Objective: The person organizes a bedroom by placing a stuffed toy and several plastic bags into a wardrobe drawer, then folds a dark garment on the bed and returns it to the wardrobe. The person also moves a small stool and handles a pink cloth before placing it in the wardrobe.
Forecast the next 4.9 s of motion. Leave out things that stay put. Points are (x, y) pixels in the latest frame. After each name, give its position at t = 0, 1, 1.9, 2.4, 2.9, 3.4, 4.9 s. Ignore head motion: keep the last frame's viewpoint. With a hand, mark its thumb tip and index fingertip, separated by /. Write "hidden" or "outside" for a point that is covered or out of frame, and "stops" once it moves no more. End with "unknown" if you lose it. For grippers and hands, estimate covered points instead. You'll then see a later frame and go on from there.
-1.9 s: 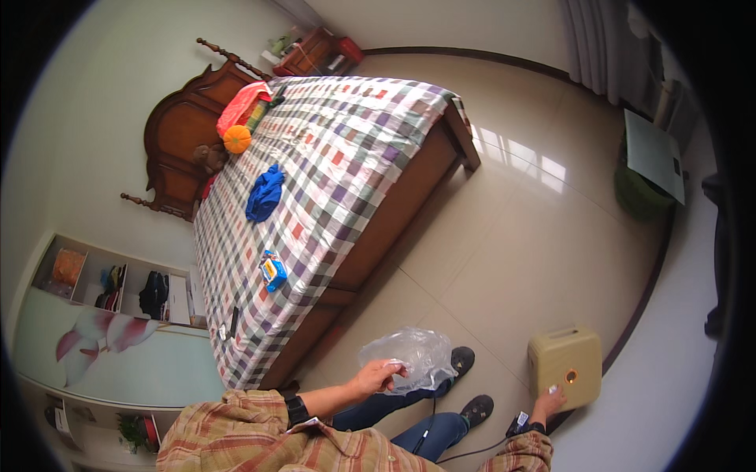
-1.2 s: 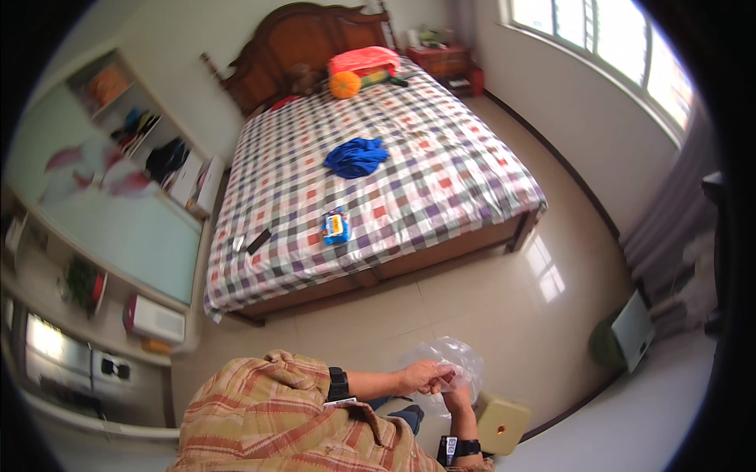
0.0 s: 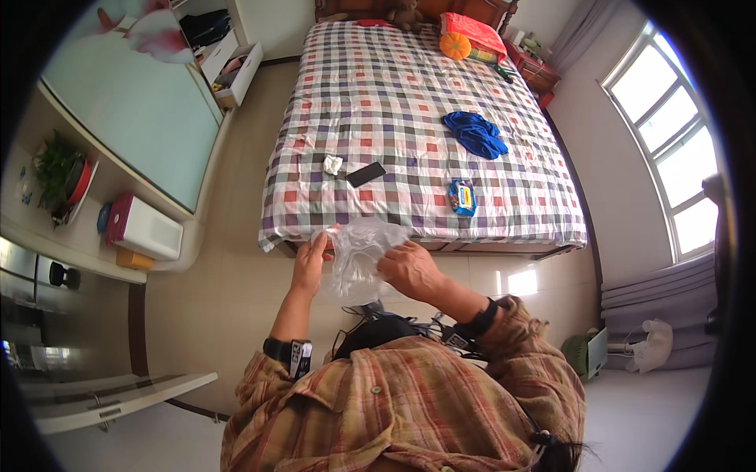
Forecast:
clear plastic bag: (360, 254) (193, 154) (220, 66) (278, 36) hidden hidden hidden
left hand: (324, 235)/(336, 232) (190, 171)/(203, 154) (233, 77)/(237, 78) (265, 43)/(273, 45) (223, 73)/(222, 73) (209, 59)/(207, 61) (174, 39)/(170, 32)
right hand: (387, 275)/(388, 270) (192, 140)/(187, 142) (217, 79)/(230, 63) (284, 37)/(285, 34) (350, 61)/(354, 65) (339, 55)/(342, 57) (236, 45)/(235, 48)

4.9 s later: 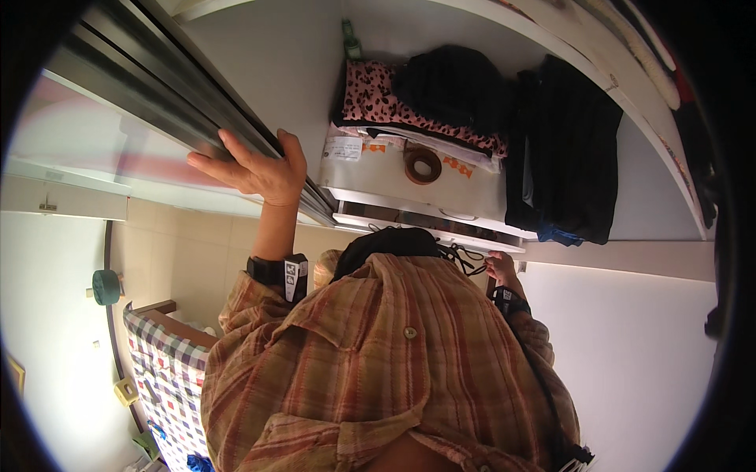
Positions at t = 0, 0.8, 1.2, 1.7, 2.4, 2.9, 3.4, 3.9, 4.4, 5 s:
white lower wardrobe drawer: (428, 235) (397, 235) (406, 225) (413, 236) (397, 243) (383, 242) (387, 237) (401, 239) (412, 240) (419, 229)
coiled brown belt: (422, 164) (419, 169) (424, 177) (435, 262) (411, 251) (370, 245) (363, 243) (362, 241) (362, 241) hidden
left hand: (280, 133)/(221, 129) (396, 260)/(391, 238) (423, 227)/(422, 215) (415, 238)/(414, 231) (411, 275)/(410, 264) (412, 272)/(413, 264) (416, 282)/(416, 272) (397, 283)/(397, 268) (366, 343)/(362, 337) (363, 359)/(359, 356)
right hand: (486, 259)/(486, 254) (425, 186)/(428, 173) (432, 191)/(440, 183) (446, 283)/(452, 275) (425, 262)/(425, 253) (386, 256)/(382, 249) (383, 255)/(373, 240) (419, 269)/(423, 267) (411, 279)/(417, 275) (410, 247)/(420, 231)

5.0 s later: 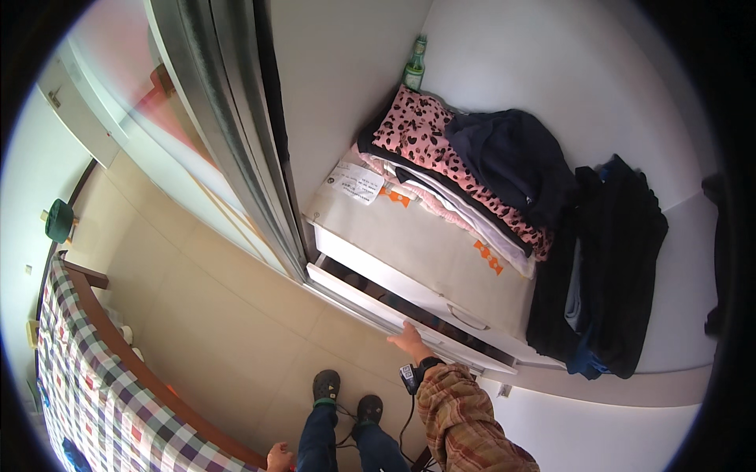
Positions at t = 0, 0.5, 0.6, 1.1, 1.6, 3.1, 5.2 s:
clear plastic bag: hidden hidden hidden hidden (120, 467) (114, 459) outside
white lower wardrobe drawer: (408, 321) (410, 358) stops
left hand: (287, 449)/(283, 443) (278, 432)/(278, 421) (266, 420)/(269, 411) (243, 367)/(244, 366) (226, 379)/(226, 377) (141, 453)/(147, 453) outside
right hand: (388, 339)/(405, 323) (427, 390)/(424, 377) (445, 405)/(443, 388) (526, 377)/(535, 354) (472, 333)/(467, 320) (356, 347)/(360, 338) (162, 377)/(162, 365)

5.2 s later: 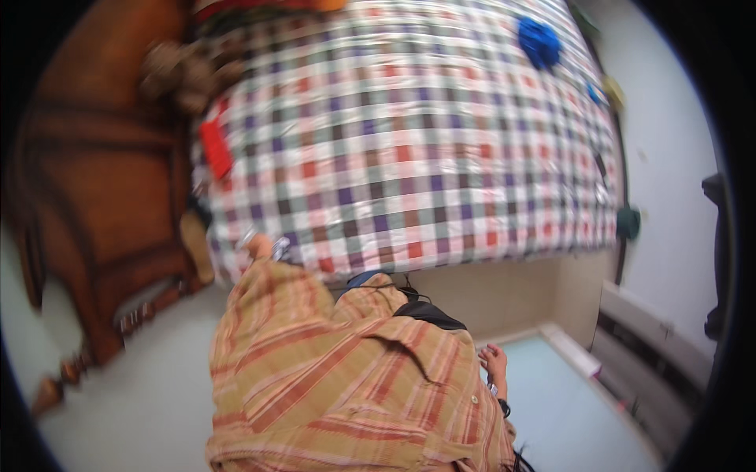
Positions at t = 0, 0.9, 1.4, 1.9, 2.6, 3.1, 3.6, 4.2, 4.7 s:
white rolled bundle: hidden outside outside outside outside (475, 459) outside (484, 433) outside
left hand: (359, 243)/(359, 243) (509, 274)/(511, 272) (420, 461)/(422, 462) (453, 452)/(456, 450) outside (467, 464)/(466, 461) outside (479, 439)/(477, 439) outside
right hand: (484, 350)/(487, 344) (399, 459)/(402, 460) outside outside outside outside outside outside outside

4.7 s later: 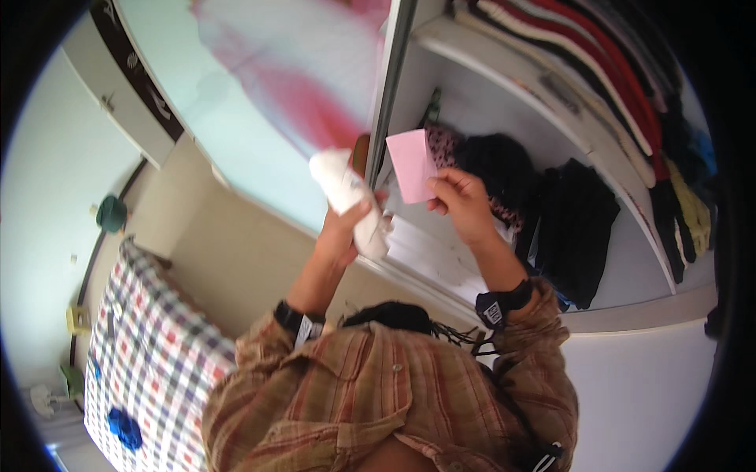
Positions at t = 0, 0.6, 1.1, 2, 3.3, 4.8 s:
white rolled bundle: (350, 201) (379, 235) (347, 271) (234, 323) (212, 391) (228, 419)
pink paper slip: (412, 165) (412, 236) (372, 269) (253, 309) (194, 371) (207, 396)
left hand: (368, 208)/(371, 194) (402, 240)/(398, 228) (372, 273)/(365, 261) (245, 320)/(245, 302) (203, 377)/(203, 373) (214, 409)/(217, 403)
right hand: (434, 180)/(427, 180) (427, 241)/(414, 241) (384, 274)/(385, 272) (277, 282)/(267, 285) (208, 368)/(189, 360) (206, 392)/(186, 395)

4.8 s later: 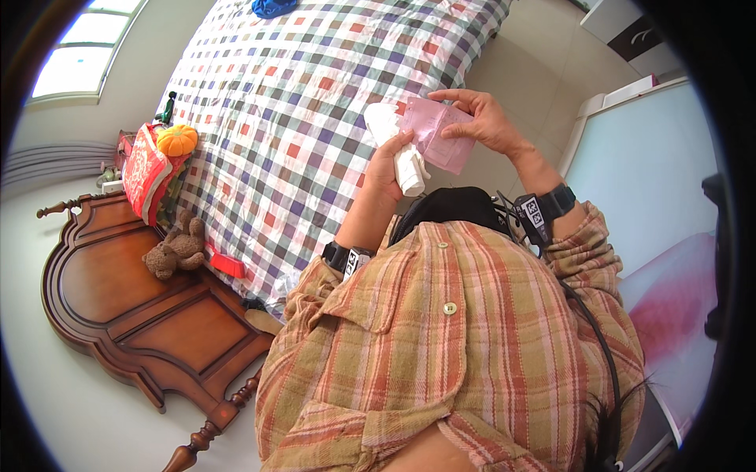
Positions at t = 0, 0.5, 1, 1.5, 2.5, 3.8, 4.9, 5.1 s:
white rolled bundle: (395, 146) (394, 146) (397, 151) (397, 154) (387, 168) (312, 272) (275, 261) hidden
pink paper slip: (437, 133) (437, 136) (441, 139) (443, 138) (407, 145) (341, 210) (316, 230) (316, 230)
left hand: (408, 131)/(414, 131) (408, 136)/(411, 138) (411, 140)/(414, 141) (412, 143)/(415, 145) (413, 167)/(403, 154) (313, 261)/(317, 265) (311, 244)/(283, 247) (350, 218)/(354, 211)
right hand: (445, 134)/(430, 98) (440, 113)/(428, 106) (442, 113)/(429, 108) (443, 115)/(431, 109) (415, 131)/(406, 127) (358, 197)/(357, 196) (393, 189)/(392, 176) (476, 177)/(479, 163)

